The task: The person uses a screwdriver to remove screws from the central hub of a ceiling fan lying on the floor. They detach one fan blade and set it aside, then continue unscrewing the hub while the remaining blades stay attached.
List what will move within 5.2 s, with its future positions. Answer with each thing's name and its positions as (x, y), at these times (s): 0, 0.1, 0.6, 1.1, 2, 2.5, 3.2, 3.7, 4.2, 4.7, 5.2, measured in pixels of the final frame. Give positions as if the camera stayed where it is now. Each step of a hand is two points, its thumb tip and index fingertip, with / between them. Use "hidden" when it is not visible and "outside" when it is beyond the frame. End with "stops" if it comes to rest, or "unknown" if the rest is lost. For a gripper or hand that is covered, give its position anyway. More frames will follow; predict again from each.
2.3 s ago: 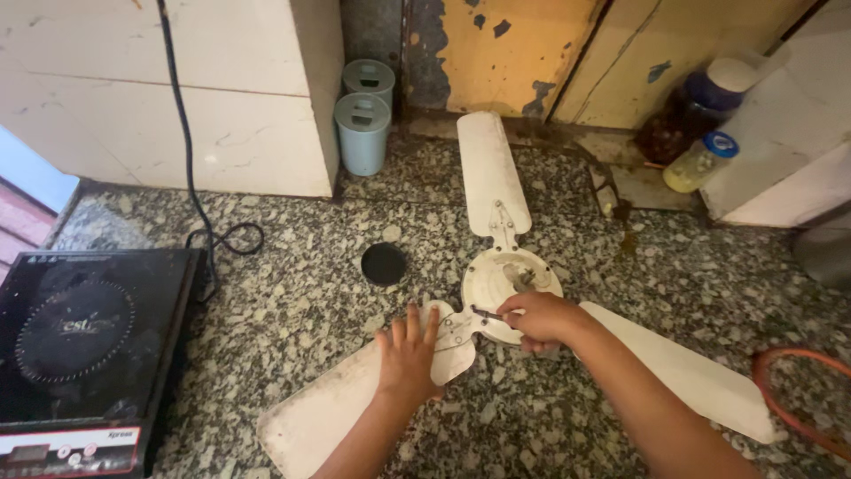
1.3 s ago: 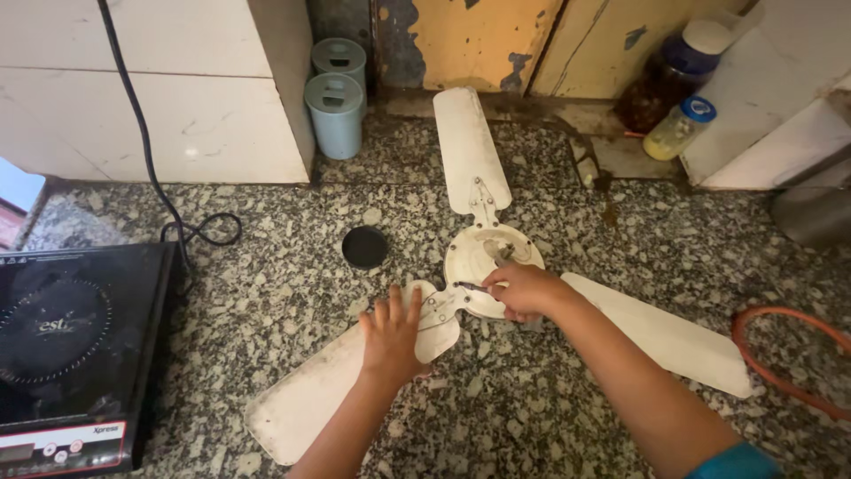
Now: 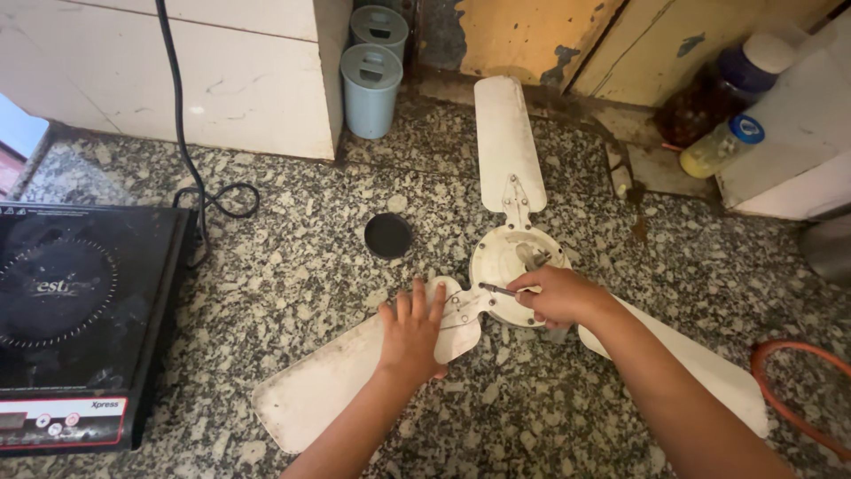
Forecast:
right hand: (519, 298)/(510, 291) (519, 296)/(511, 289) (519, 285)/(512, 287) (531, 289)/(537, 295) (510, 283)/(520, 278) (514, 272)/(508, 267) (521, 264)/(518, 261) (500, 269)/(514, 269) (506, 278)/(516, 260) (501, 269)/(518, 269) (519, 276)/(516, 259)

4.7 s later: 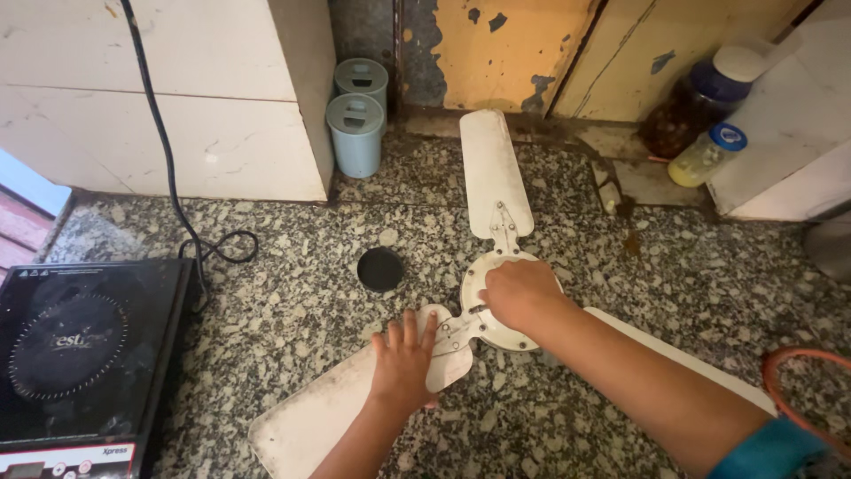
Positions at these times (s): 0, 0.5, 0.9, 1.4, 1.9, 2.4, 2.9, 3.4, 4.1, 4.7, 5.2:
black-handled screwdriver: (480, 309) (486, 305) (483, 307) (482, 307) (487, 304) (481, 307) (486, 309) (489, 305) (528, 312) (535, 320) (526, 340)
left hand: (430, 408)/(429, 314) (432, 407)/(430, 313) (432, 407)/(430, 314) (433, 408)/(429, 313) (431, 407)/(429, 313) (432, 407)/(430, 313) (432, 407)/(429, 313) (465, 349)/(453, 298) (437, 281)/(439, 280) (464, 383)/(436, 300) (453, 393)/(438, 304)
right hand: (486, 296)/(503, 295) (503, 303)/(500, 285) (495, 311)/(508, 291) (493, 307)/(508, 295) (498, 311)/(508, 293) (493, 302)/(507, 295) (503, 306)/(502, 289) (512, 306)/(509, 290) (532, 330)/(548, 321) (544, 334)/(546, 337) (533, 352)/(529, 342)

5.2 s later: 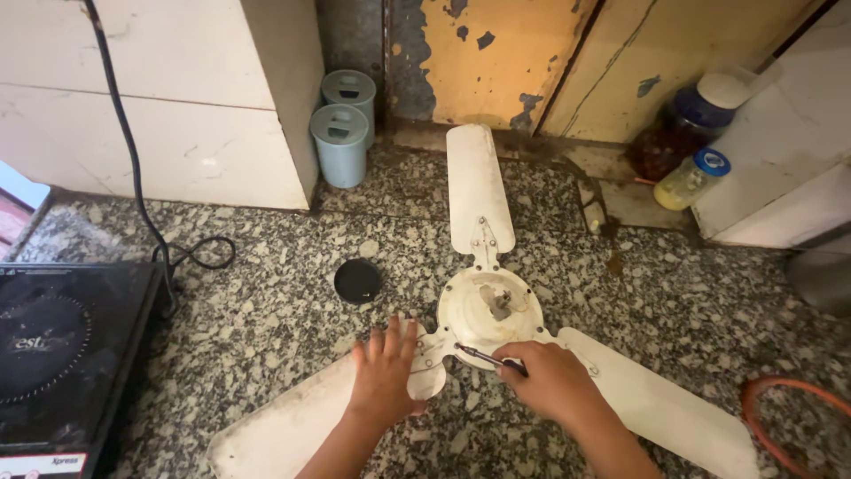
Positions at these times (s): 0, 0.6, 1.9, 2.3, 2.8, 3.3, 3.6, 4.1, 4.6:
black-handled screwdriver: (495, 361) (481, 352) (465, 347) (459, 349) (471, 351) (477, 350) (476, 350) (463, 349) (462, 350)
right hand: (500, 374)/(498, 363) (494, 363)/(492, 354) (484, 353)/(493, 341) (487, 350)/(486, 351) (486, 357)/(502, 358) (494, 367)/(484, 349) (493, 366)/(482, 349) (499, 358)/(484, 356) (493, 364)/(493, 363)

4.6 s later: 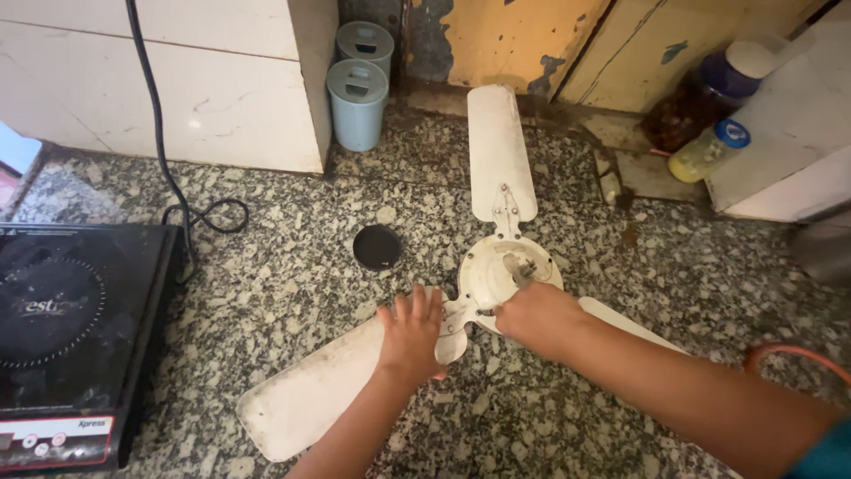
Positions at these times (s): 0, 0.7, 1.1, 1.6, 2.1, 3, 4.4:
black-handled screwdriver: (488, 313) (490, 312) (488, 313) (483, 311) (488, 310) (539, 290) (504, 303)
left hand: (438, 379)/(433, 287) (440, 379)/(434, 288) (437, 378)/(434, 285) (437, 376)/(435, 284) (439, 376)/(436, 283) (492, 315)/(490, 302) (429, 370)/(434, 281)
right hand: (520, 325)/(519, 325) (531, 320)/(531, 320) (522, 317)/(522, 316) (519, 323)/(516, 321) (516, 311)/(517, 312) (504, 312)/(492, 290) (511, 318)/(523, 299)

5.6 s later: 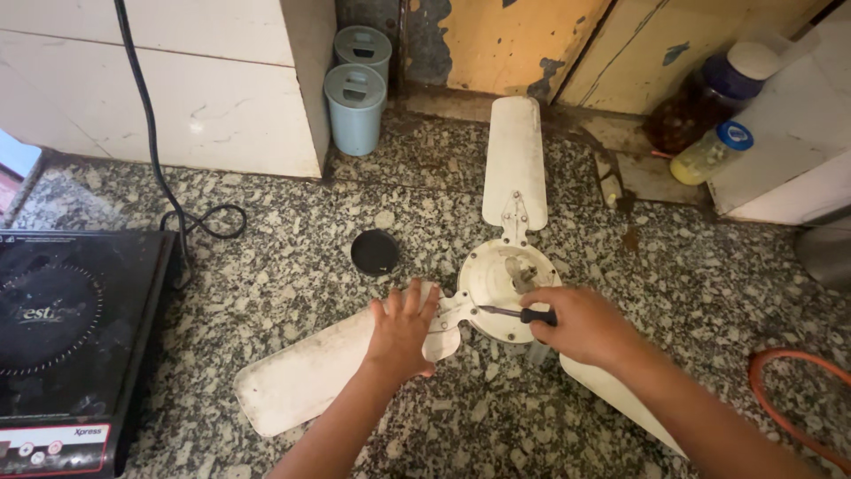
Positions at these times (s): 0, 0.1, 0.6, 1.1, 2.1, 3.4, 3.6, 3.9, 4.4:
black-handled screwdriver: (519, 314) (519, 311) (506, 314) (490, 309) stops
left hand: (426, 376)/(433, 285) (427, 375)/(434, 284) (425, 376)/(433, 285) (426, 374)/(435, 284) (426, 376)/(435, 286) (474, 325)/(480, 309) (472, 319)/(474, 314) stops
right hand: (536, 329)/(530, 309) (531, 327)/(522, 305) (521, 328)/(512, 312) (506, 314)/(522, 310) (498, 313)/(523, 311) (500, 311)/(527, 309) (516, 314)/(509, 289) (505, 318)/(516, 301) (502, 317)/(521, 308)

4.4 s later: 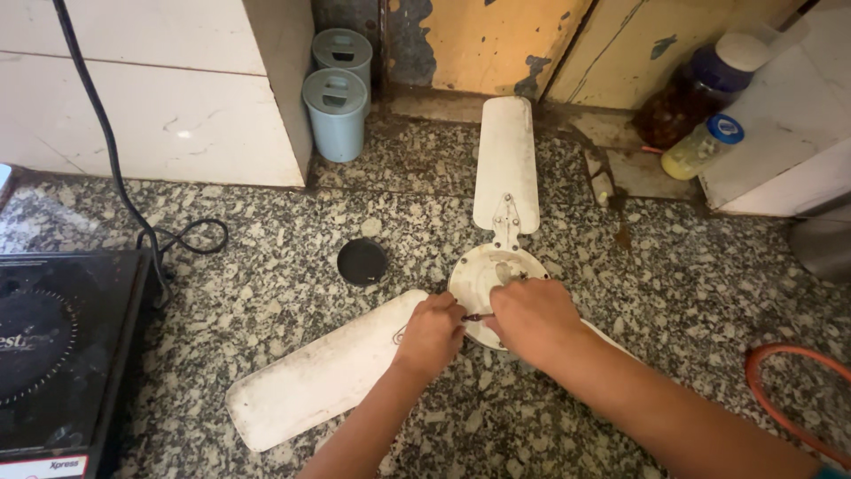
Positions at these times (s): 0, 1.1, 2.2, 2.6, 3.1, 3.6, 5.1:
black-handled screwdriver: (480, 317) (487, 313) (516, 326) (508, 332) (486, 331) (487, 325) (481, 319)
white fan blade: (332, 367) (332, 367) (331, 369) (324, 376) (276, 377) (284, 367) (279, 362)
left hand: (460, 330)/(461, 322) (464, 323)/(458, 320) (427, 385)/(418, 283) (403, 379)/(388, 287) (335, 341)/(264, 294) (341, 334)/(272, 291) (388, 283)/(388, 279)
right hand: (491, 325)/(510, 315) (525, 318)/(509, 302) (524, 343)/(530, 332) (517, 349)/(523, 334) (497, 345)/(500, 338) (497, 338)/(500, 333) (486, 331)/(486, 329)

